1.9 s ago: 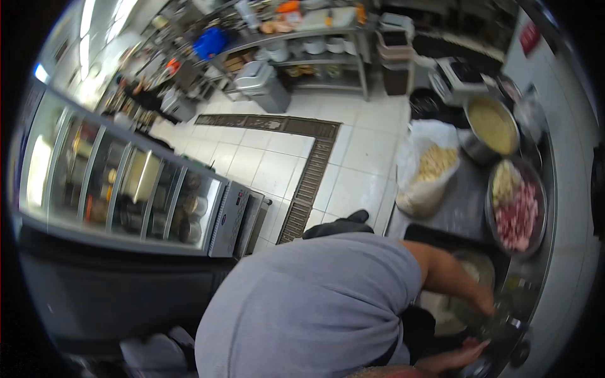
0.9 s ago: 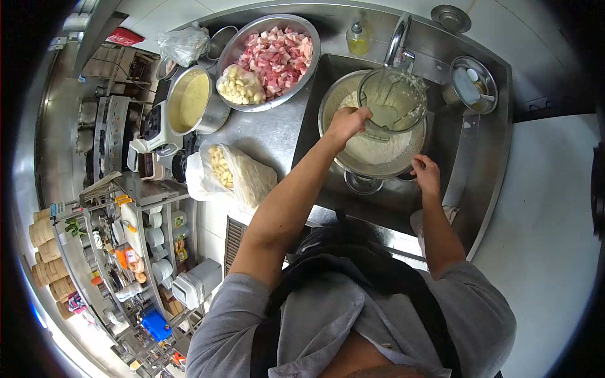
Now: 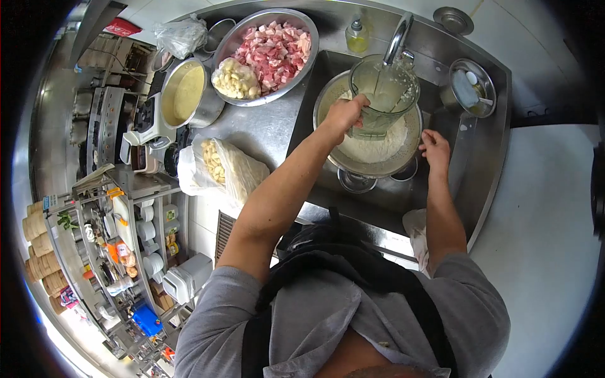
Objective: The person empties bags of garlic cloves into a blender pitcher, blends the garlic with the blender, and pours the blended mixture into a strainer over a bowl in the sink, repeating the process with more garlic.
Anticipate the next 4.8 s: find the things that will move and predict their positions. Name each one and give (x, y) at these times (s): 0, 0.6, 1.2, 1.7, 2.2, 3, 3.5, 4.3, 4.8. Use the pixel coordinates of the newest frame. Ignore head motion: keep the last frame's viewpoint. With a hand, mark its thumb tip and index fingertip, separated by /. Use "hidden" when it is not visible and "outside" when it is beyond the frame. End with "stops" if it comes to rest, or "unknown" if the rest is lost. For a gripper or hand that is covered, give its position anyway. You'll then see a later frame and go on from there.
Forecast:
clear blender pitcher: (382, 93) (372, 92) (368, 91) (280, 117) (223, 138) (226, 142) stops
small clear bag of garlic: (235, 79) (235, 79) (235, 79) (235, 79) (235, 79) (236, 80) (187, 65) (202, 112) (197, 114)
left hand: (365, 99)/(363, 112) (362, 103)/(356, 121) (355, 107)/(355, 119) (256, 149)/(273, 151) (219, 165)/(233, 165) (215, 51)/(219, 51) (152, 40)/(166, 32) (157, 109)/(171, 88) (170, 95)/(178, 94)
right hand: (423, 132)/(423, 129) (412, 76)/(416, 73) (409, 72)/(411, 69) (400, 72)/(408, 71) (323, 140)/(323, 132) (287, 148)/(295, 139) (237, 54)/(250, 52) (205, 100)/(212, 84) (180, 106)/(183, 89)

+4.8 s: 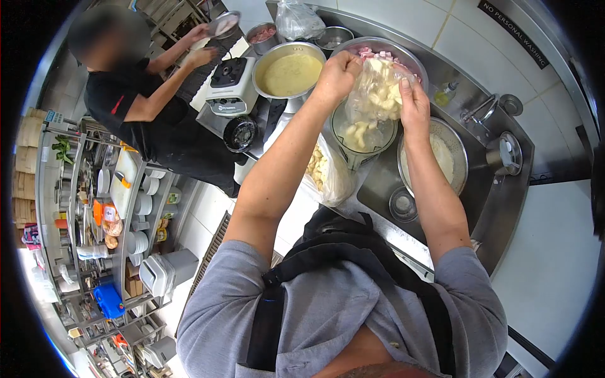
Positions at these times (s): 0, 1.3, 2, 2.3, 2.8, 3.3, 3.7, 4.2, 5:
small clear bag of garlic: (376, 93) (377, 103) (380, 98) (376, 100) (375, 108) (377, 90) (382, 96) (381, 103) (386, 97)
left hand: (359, 60)/(359, 64) (368, 87)/(360, 72) (361, 82)/(366, 79) (354, 89)/(356, 84) (341, 102)/(347, 98) (359, 78)/(364, 57) (357, 93)/(356, 87) (351, 93)/(351, 88) (342, 68)/(348, 69)
right hand: (404, 78)/(397, 66) (393, 83)/(392, 80) (401, 98)/(399, 103) (402, 93)/(400, 92) (401, 91)/(403, 87) (387, 86)/(387, 77) (396, 99)/(395, 89) (395, 111)/(397, 104) (409, 100)/(406, 96)

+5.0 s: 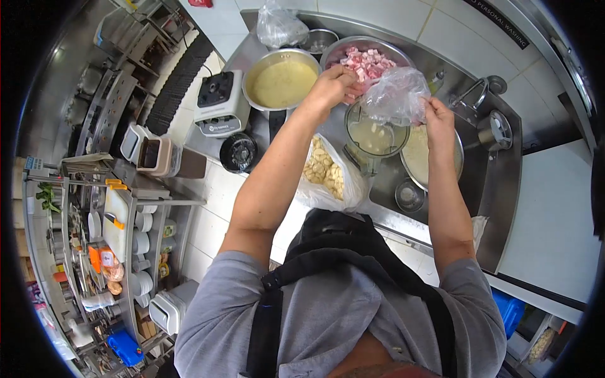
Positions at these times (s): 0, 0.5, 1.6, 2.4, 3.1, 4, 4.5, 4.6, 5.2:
small clear bag of garlic: (396, 96) (367, 105) (152, 157) hidden hidden hidden hidden hidden hidden
full clear bag of garlic: (321, 167) (321, 167) (321, 167) (321, 167) (311, 153) (288, 165) stops
large white plastic bag: (330, 177) (330, 177) (330, 177) (320, 164) (324, 176) (314, 193) (313, 187) stops
left hand: (358, 72)/(359, 73) (354, 109)/(350, 85) (150, 157)/(154, 159) (310, 181)/(320, 182) (300, 182)/(296, 173) (284, 164)/(270, 157) (276, 154)/(271, 153) (277, 156)/(271, 154) (271, 163)/(276, 157)
right hand: (421, 98)/(416, 94) (386, 114)/(386, 104) (351, 164)/(367, 162) (339, 196)/(345, 193) (300, 161)/(326, 133) (291, 163)/(295, 146) (300, 151)/(299, 138) (299, 151)/(302, 140) (309, 149)/(318, 148)

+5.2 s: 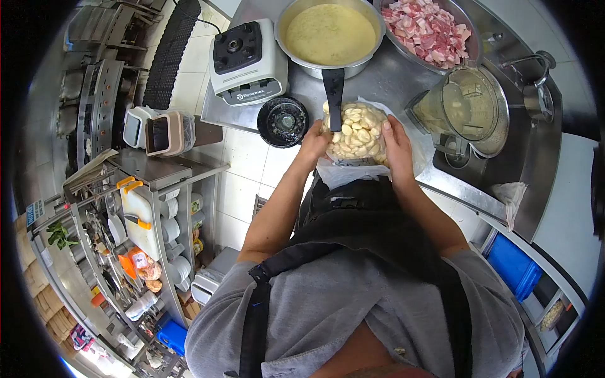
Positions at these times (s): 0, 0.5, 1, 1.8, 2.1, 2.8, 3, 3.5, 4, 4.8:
full clear bag of garlic: (356, 132) (355, 155) (374, 163) (396, 124) (472, 86) (519, 74) (517, 82) (516, 79) (493, 67) (426, 44)
left hand: (331, 133)/(333, 124) (335, 159)/(332, 148) (351, 161)/(349, 146) (372, 119)/(361, 98) (465, 64)/(450, 30) (522, 38)/(517, 36) (520, 46)/(514, 40) (524, 68)/(516, 46) (514, 50)/(487, 38) (420, 25)/(411, 20)
right hand: (386, 121)/(388, 114) (376, 143)/(384, 134) (404, 155)/(398, 147) (430, 132)/(417, 117) (503, 122)/(486, 101) (542, 96)/(541, 82) (530, 91)/(539, 89) (523, 86)/(536, 84) (520, 73)/(516, 75) (509, 73)/(502, 69)

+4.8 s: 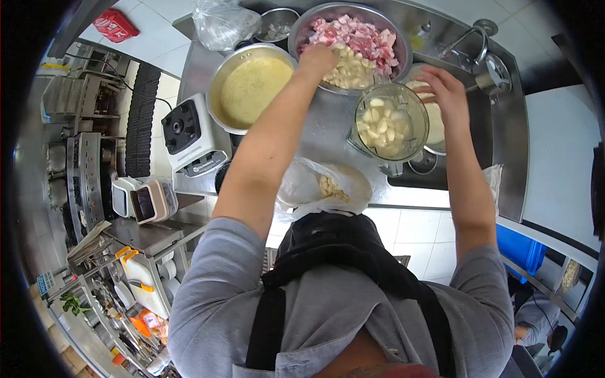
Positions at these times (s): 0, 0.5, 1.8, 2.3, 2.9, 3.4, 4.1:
clear blender pitcher: (389, 124) (388, 123) (389, 125) (389, 125) (389, 125) (385, 124) (258, 118)
black blender lid: (222, 178) (222, 178) (222, 178) (222, 178) (222, 178) (229, 181) (237, 186)
left hand: (334, 52)/(325, 51) (388, 142)/(401, 118) (360, 65)/(368, 52) (358, 53)/(364, 45) (371, 61)/(366, 56) (349, 46)/(364, 40) (233, 198)/(234, 191)
right hand: (428, 70)/(422, 68) (419, 151)/(391, 156) (398, 48)/(399, 42) (380, 64)/(381, 63) (382, 53)/(377, 48) (403, 163)/(386, 167) (384, 147)/(376, 189)

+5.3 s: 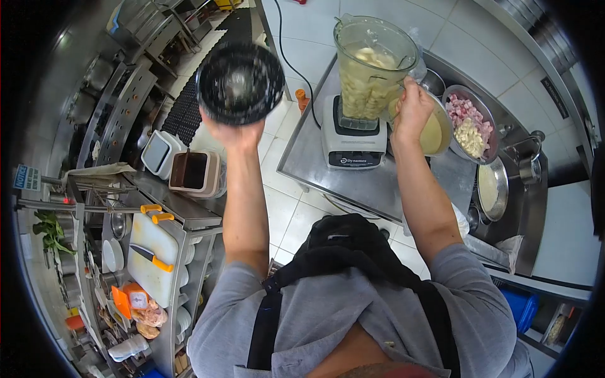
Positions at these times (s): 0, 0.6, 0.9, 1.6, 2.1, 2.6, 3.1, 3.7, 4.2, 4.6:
clear blender pitcher: (372, 74) (369, 91) stops
black blender lid: (239, 83) (385, 30) (389, 47) (392, 55) (393, 50) (390, 50) (389, 50) (389, 50) (389, 51) hidden
left hand: (199, 102)/(219, 67) (395, 40)/outside (400, 64)/(409, 20) (412, 74)/(411, 25) (410, 73)/(410, 22) (403, 70)/(410, 25) (403, 69)/(410, 25) unknown
right hand: (411, 77)/(407, 95) (419, 108)/(411, 110) (378, 156)/(386, 158) (375, 154)/(382, 151) stops

